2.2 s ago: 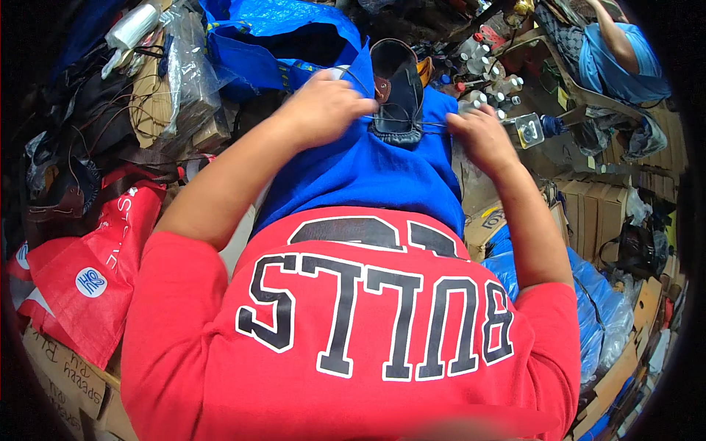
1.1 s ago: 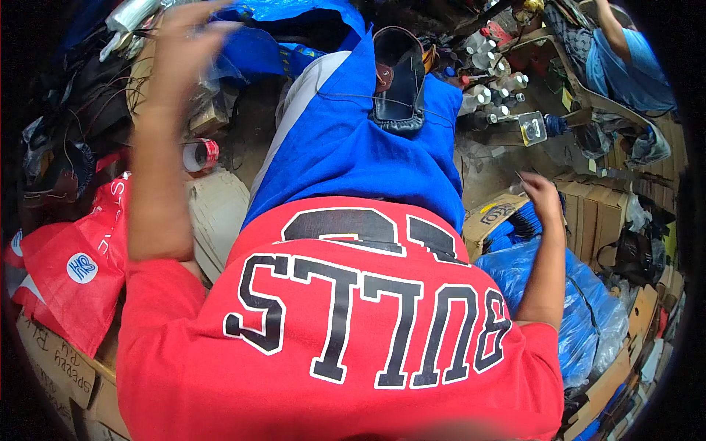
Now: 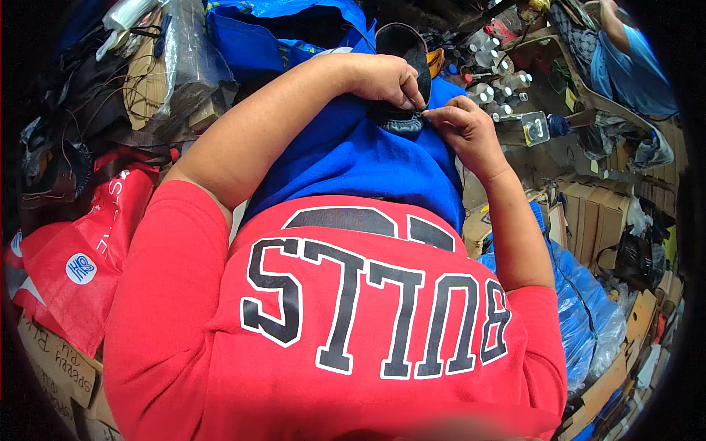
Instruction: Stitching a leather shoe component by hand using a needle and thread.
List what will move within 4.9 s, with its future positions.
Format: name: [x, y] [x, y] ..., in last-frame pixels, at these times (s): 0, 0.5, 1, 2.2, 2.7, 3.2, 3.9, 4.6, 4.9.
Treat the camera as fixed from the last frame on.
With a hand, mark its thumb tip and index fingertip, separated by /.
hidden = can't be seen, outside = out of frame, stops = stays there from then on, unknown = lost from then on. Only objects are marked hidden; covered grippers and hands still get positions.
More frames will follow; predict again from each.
steel sewing needle: [421, 112] hidden hidden hidden hidden hidden hidden [458, 147] [431, 119]
dark stitching thread: hidden hidden [433, 127] [394, 204] [342, 195] [308, 190] [334, 176] [338, 174] [342, 162]
left hand: [407, 112]/[422, 110] [401, 109]/[417, 103] [383, 112]/[391, 86] [176, 380]/[217, 327] unknown
right hand: [438, 126]/[428, 115] [431, 116]/[425, 114] [459, 120]/[450, 121] [474, 111]/[481, 92] [405, 96]/[421, 69] [417, 113]/[426, 99] [411, 108]/[427, 105] [459, 161]/[476, 177] [449, 134]/[441, 121]

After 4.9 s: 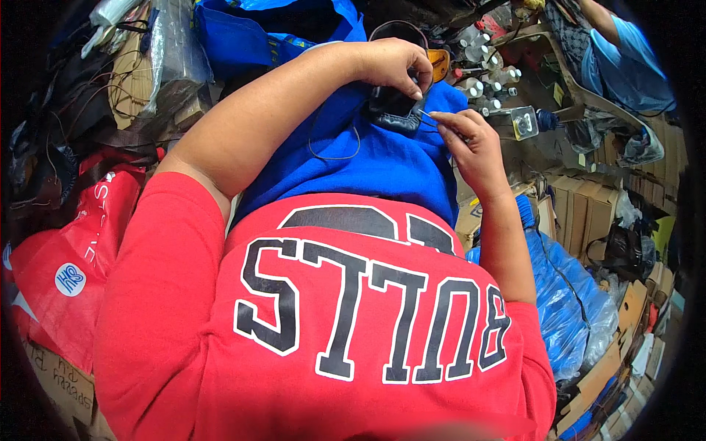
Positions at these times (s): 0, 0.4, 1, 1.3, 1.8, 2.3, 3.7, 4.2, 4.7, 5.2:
steel sewing needle: [425, 114] [417, 110] [419, 109] [419, 109] [422, 108] [413, 104] stops
dark stitching thread: [333, 158] [333, 158] [333, 160] [333, 161] [334, 159] [309, 128] [295, 74] [294, 73] [295, 78] [295, 70]
left hand: [414, 100]/[420, 92] [410, 99]/[420, 99] [414, 101]/[423, 101] [414, 100]/[422, 100] [410, 106]/[425, 104] [340, 78]/[347, 66] [380, 91]/[393, 94] [384, 95]/[393, 97] [387, 104]/[396, 97] [402, 107]/[400, 98]
right hand: [443, 129]/[434, 116] [434, 123]/[428, 111] [436, 121]/[431, 111] [434, 123]/[430, 113] [434, 119]/[431, 110] [433, 126]/[425, 111] [436, 117]/[423, 107] [435, 119]/[422, 107] [427, 124]/[420, 105] [416, 106]/[419, 104]

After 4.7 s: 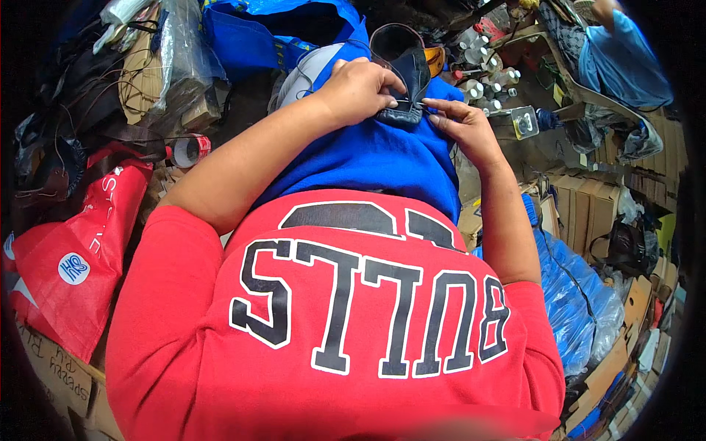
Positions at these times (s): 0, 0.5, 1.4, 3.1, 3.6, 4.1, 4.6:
steel sewing needle: [417, 104] [414, 103] [440, 111] [483, 140] [424, 105] [417, 105] hidden
dark stitching thread: [303, 77] [303, 70] [446, 101] [347, 84] hidden hidden hidden
left hand: [392, 103]/[400, 96] [405, 106]/[404, 98] [398, 103]/[401, 100] [257, 7]/outside [413, 103]/[413, 92] [403, 105]/[419, 102] [399, 97]/[410, 92]
right hand: [430, 122]/[423, 104] [419, 105]/[422, 103] [466, 96]/[471, 91] [493, 159]/[492, 151] [433, 112]/[428, 103] [434, 118]/[425, 110] [429, 106]/[419, 106]

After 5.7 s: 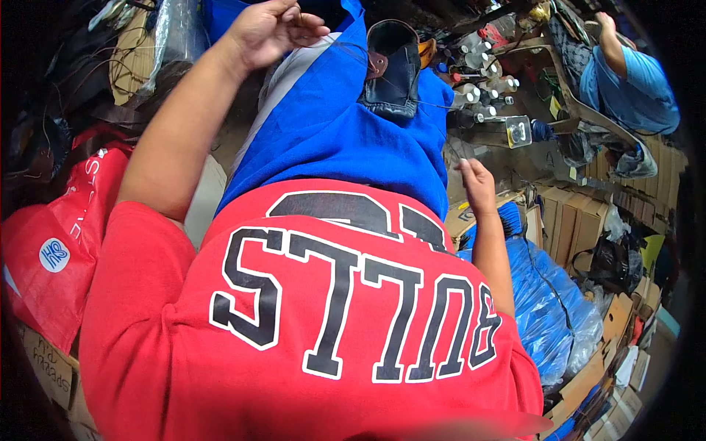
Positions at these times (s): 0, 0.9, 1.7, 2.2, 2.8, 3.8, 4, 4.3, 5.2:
black leather shoe upper: [392, 71] [393, 74] [401, 82] [400, 80] stops
steel sewing needle: hidden hidden [423, 125] [424, 112] [417, 109] [404, 100] [405, 97] [402, 95] [405, 101]
dark stitching thread: [347, 47] [375, 86] [419, 112] [418, 116] [407, 103] [413, 76] [397, 89] [392, 89] [394, 95]
left hand: outside/[282, 13] [362, 46]/[357, 35] [421, 97]/[434, 78] [419, 91]/[422, 76] [408, 88]/[421, 95] [392, 66]/[411, 63] [366, 77]/[384, 78] [371, 89]/[382, 86] [379, 88]/[391, 90]
right hand: [469, 160]/[465, 163] [406, 102]/[425, 102] [425, 133]/[441, 145] [438, 131]/[432, 117] [433, 125]/[427, 113] [421, 116]/[419, 105] [423, 126]/[416, 109] [421, 130]/[414, 111] [427, 116]/[415, 103]

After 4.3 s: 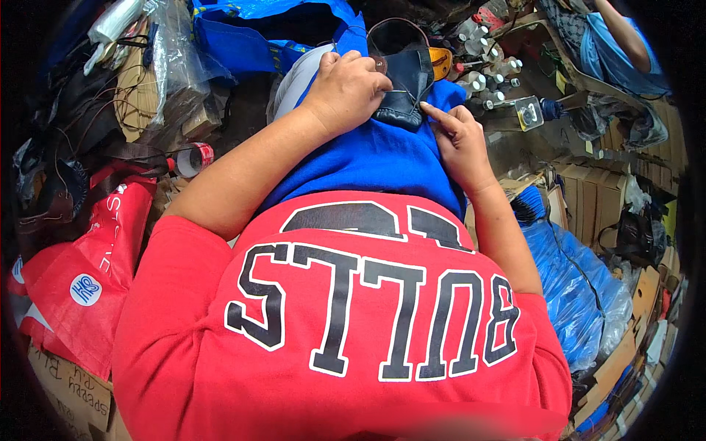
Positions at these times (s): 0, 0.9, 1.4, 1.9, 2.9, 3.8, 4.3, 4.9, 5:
steel sewing needle: [410, 96] [414, 101] [414, 102] [416, 99] [417, 106] [443, 109] [435, 114] [434, 122] [434, 124]
dark stitching thread: [399, 92] [402, 97] [404, 100] [404, 99] [360, 43] [349, 46] [376, 61] [371, 60] [357, 71]
left hand: [379, 94]/[389, 90] [387, 92]/[399, 92] [384, 100]/[398, 95] [387, 99]/[397, 92] [407, 107]/[408, 100] [405, 104]/[406, 99] [379, 101]/[384, 98] [419, 136]/[418, 143] [332, 103]/[342, 102]
right hand: [434, 129]/[424, 111] [438, 114]/[424, 103] [434, 123]/[424, 105] [434, 118]/[425, 103] [422, 110]/[425, 107] [464, 92]/[467, 86] [445, 114]/[440, 110] [473, 85]/[461, 93] [459, 126]/[455, 123]

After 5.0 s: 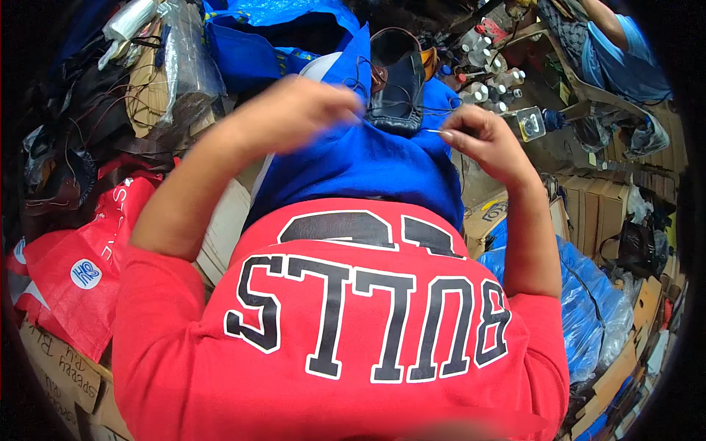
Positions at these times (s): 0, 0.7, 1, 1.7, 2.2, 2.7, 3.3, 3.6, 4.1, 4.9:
steel sewing needle: [434, 131] [433, 102] [426, 111] [419, 112] hidden hidden hidden hidden hidden hidden
dark stitching thread: [359, 77] [322, 68] [319, 58] hidden hidden [430, 125] [393, 97] [356, 75] [304, 89] [311, 74]
left hand: [333, 107]/[342, 106] [415, 102]/[427, 75] [415, 109]/[417, 94] [404, 112]/[420, 111] [399, 104]/[410, 94] [348, 122]/[356, 110] [330, 16]/[315, 51] [293, 25]/[298, 54] [394, 141]/[392, 117] [425, 97]/[420, 74]
right hand: [456, 133]/[453, 131] [451, 113]/[447, 105] [440, 115]/[437, 109] [438, 126]/[426, 116] [430, 115]/[419, 110] [553, 132]/[536, 114] [467, 144]/[476, 156] [491, 152]/[484, 154] [412, 87]/[417, 55] [421, 113]/[436, 120]

